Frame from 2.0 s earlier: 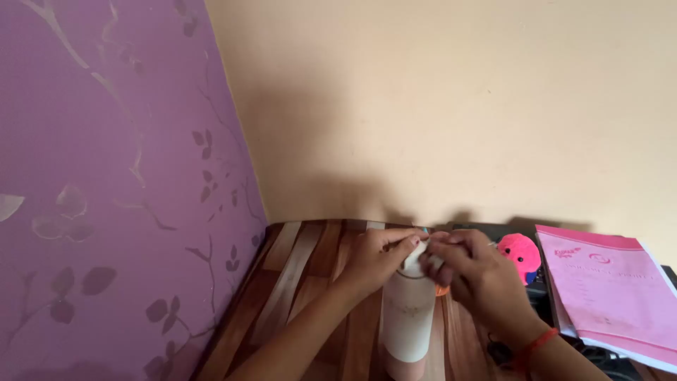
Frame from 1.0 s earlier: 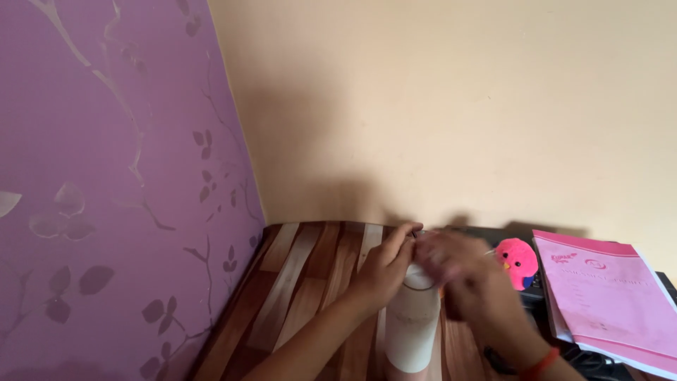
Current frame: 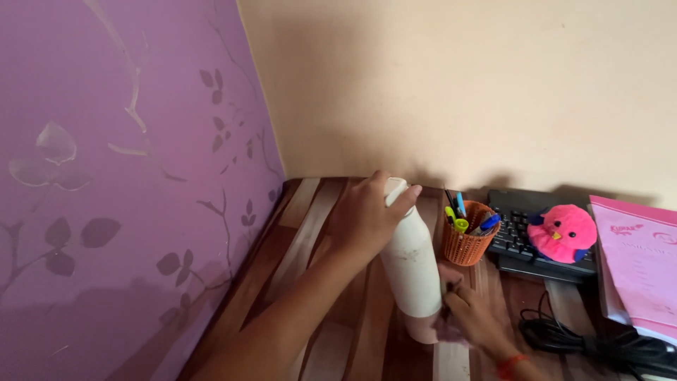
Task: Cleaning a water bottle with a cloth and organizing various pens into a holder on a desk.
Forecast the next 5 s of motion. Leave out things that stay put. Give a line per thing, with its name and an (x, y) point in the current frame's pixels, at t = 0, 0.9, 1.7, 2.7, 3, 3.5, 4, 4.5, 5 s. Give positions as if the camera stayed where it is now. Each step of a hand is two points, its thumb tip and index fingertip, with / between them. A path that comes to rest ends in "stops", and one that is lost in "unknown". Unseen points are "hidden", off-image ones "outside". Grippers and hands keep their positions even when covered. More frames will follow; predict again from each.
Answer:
white and pink water bottle: (411, 270) (409, 258) (410, 248) (397, 259) (405, 258) (416, 265) (427, 261) (420, 268) (393, 243)
maroon patterned cloth: (447, 302) (450, 291) (437, 282) (434, 281) (449, 242) (472, 282) (443, 232) (461, 298) (421, 228)
left hand: (419, 189)/(393, 187) (424, 210)/(379, 196) (430, 219)/(380, 163) (388, 195)/(348, 169) (392, 197)/(350, 195) (381, 212)/(357, 226) (419, 219)/(426, 184) (416, 206)/(365, 188) (405, 227)/(402, 206)
right hand: (448, 295)/(444, 304) (452, 287)/(442, 276) (430, 300)/(423, 288) (417, 311)/(423, 269) (449, 268)/(445, 252) (473, 293)/(471, 262) (455, 245)/(456, 213) (465, 300)/(453, 291) (421, 235)/(417, 212)

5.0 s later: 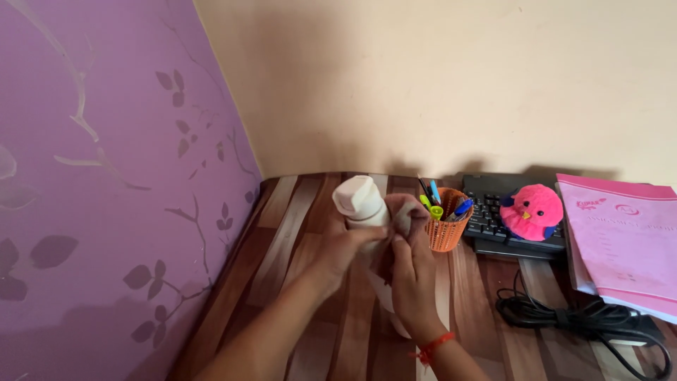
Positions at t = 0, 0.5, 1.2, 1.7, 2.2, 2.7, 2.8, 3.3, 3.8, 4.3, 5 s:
white and pink water bottle: (372, 249) (352, 269) (382, 258) (343, 234) (340, 258) (346, 263) (342, 268) (350, 254) (349, 256) (345, 258) (326, 247)
maroon patterned cloth: (400, 233) (436, 304) (429, 293) (363, 277) (424, 298) (403, 316) (419, 312) (380, 258) (381, 229) (394, 288) (368, 277)
left hand: (384, 232)/(380, 210) (358, 232)/(321, 216) (402, 268)/(389, 220) (370, 251)/(329, 214) (338, 239)/(328, 219) (338, 254)/(333, 228) (338, 248)/(326, 225) (351, 249)/(347, 218) (353, 230)/(330, 197) (343, 232)/(330, 200) (322, 215)/(282, 218)
right hand: (399, 240)/(395, 217) (438, 309)/(432, 295) (446, 285)/(427, 305) (370, 276)/(367, 266) (426, 309)/(416, 300) (410, 309)/(404, 292) (425, 317)/(411, 298) (387, 261)/(380, 247) (391, 233)/(380, 213) (388, 259)/(377, 256) (373, 285)/(371, 259)

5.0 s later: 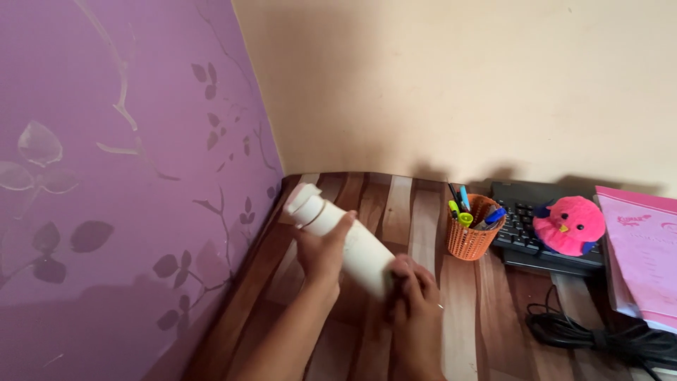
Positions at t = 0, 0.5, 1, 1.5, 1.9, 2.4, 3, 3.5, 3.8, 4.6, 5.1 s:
white and pink water bottle: (354, 249) (355, 252) (362, 231) (374, 231) (389, 241) (384, 238) (376, 237) (353, 215) (410, 243) (420, 269) (424, 288)
maroon patterned cloth: (397, 284) (426, 310) (443, 262) (421, 266) (474, 243) (458, 272) (447, 264) (488, 278) (443, 248) (466, 275) (438, 221)
left hand: (354, 216)/(310, 216) (391, 260)/(345, 256) (342, 212)/(352, 231) (349, 203)/(362, 223) (366, 209)/(374, 232) (364, 207)/(373, 228) (359, 208)/(363, 225) (379, 222)/(342, 214) (427, 279)/(387, 234) (446, 284)/(392, 238) (465, 253)/(434, 209)
right hand: (402, 292)/(401, 264) (437, 317)/(442, 300) (452, 272)/(450, 243) (433, 284)/(429, 252) (478, 242)/(481, 221) (457, 327)/(435, 305) (459, 280)/(457, 261) (499, 283)/(495, 269) (465, 257)/(463, 223) (478, 274)/(476, 248) (463, 240)/(427, 208)

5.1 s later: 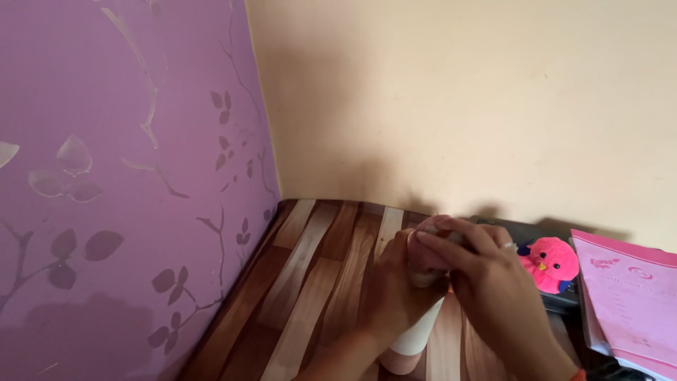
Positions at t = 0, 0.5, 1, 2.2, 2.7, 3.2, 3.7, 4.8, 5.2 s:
maroon patterned cloth: (432, 249) (474, 236) (453, 259) (430, 240) (444, 264) (427, 229) (484, 262) (487, 289) (467, 293)
left hand: (456, 280)/(428, 238) (446, 283)/(417, 246) (461, 292)/(423, 239) (462, 273)/(426, 229) (441, 270)/(427, 244) (452, 279)/(423, 242) (445, 284)/(426, 238) (441, 272)/(425, 221) (441, 270)/(424, 215)
right hand: (454, 268)/(422, 236) (498, 234)/(478, 207) (423, 237)/(425, 242) (433, 248)/(431, 234) (447, 274)/(445, 261) (424, 242)/(410, 228) (475, 210)/(469, 203) (459, 221)/(448, 225) (440, 205)/(442, 215)

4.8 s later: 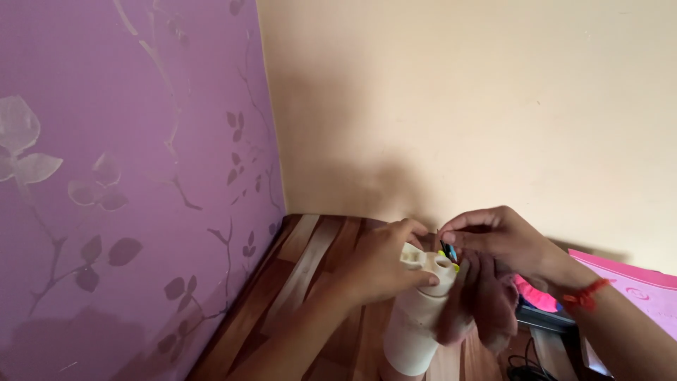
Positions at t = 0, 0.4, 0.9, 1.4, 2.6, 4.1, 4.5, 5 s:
maroon patterned cloth: (478, 300) (459, 303) (478, 296) (478, 273) (485, 299) (527, 332) (477, 335) (471, 333)
left hand: (435, 282)/(420, 234) (435, 280)/(419, 228) (434, 289)/(422, 233) (435, 294)/(423, 231) (438, 300)/(423, 235) (431, 263)/(410, 233) (453, 256)/(448, 227) (454, 267)/(448, 230)
right hand: (451, 235)/(441, 238) (434, 219)/(436, 229) (453, 238)/(441, 233) (452, 269)/(430, 265) (444, 263)/(432, 260) (480, 266)/(486, 259) (435, 290)/(426, 257) (437, 284)/(428, 254)

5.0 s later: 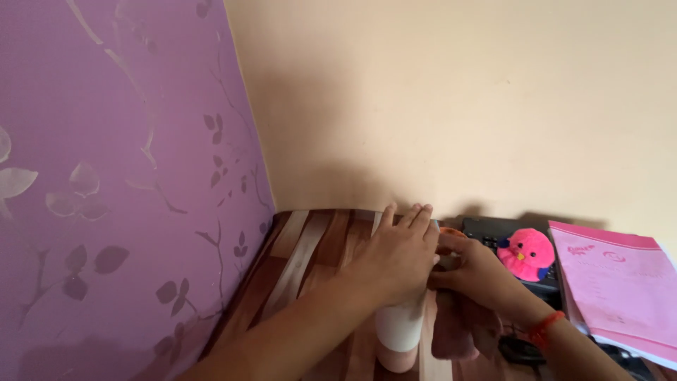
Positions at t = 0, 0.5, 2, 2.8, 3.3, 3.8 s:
white and pink water bottle: (402, 312) (392, 312) (377, 271) (369, 293) (397, 291) (400, 295)
maroon patterned cloth: (462, 323) (445, 254) (381, 305) (416, 329) (422, 280) (439, 305)
left hand: (440, 257)/(432, 219) (414, 271)/(413, 209) (385, 216)/(359, 220) (378, 235)/(356, 206) (401, 249)/(404, 229) (407, 250)/(384, 217)
right hand: (424, 276)/(416, 245) (432, 212)/(435, 211) (397, 274)/(397, 242) (418, 312)/(402, 287) (425, 246)/(421, 220) (437, 267)/(422, 253)

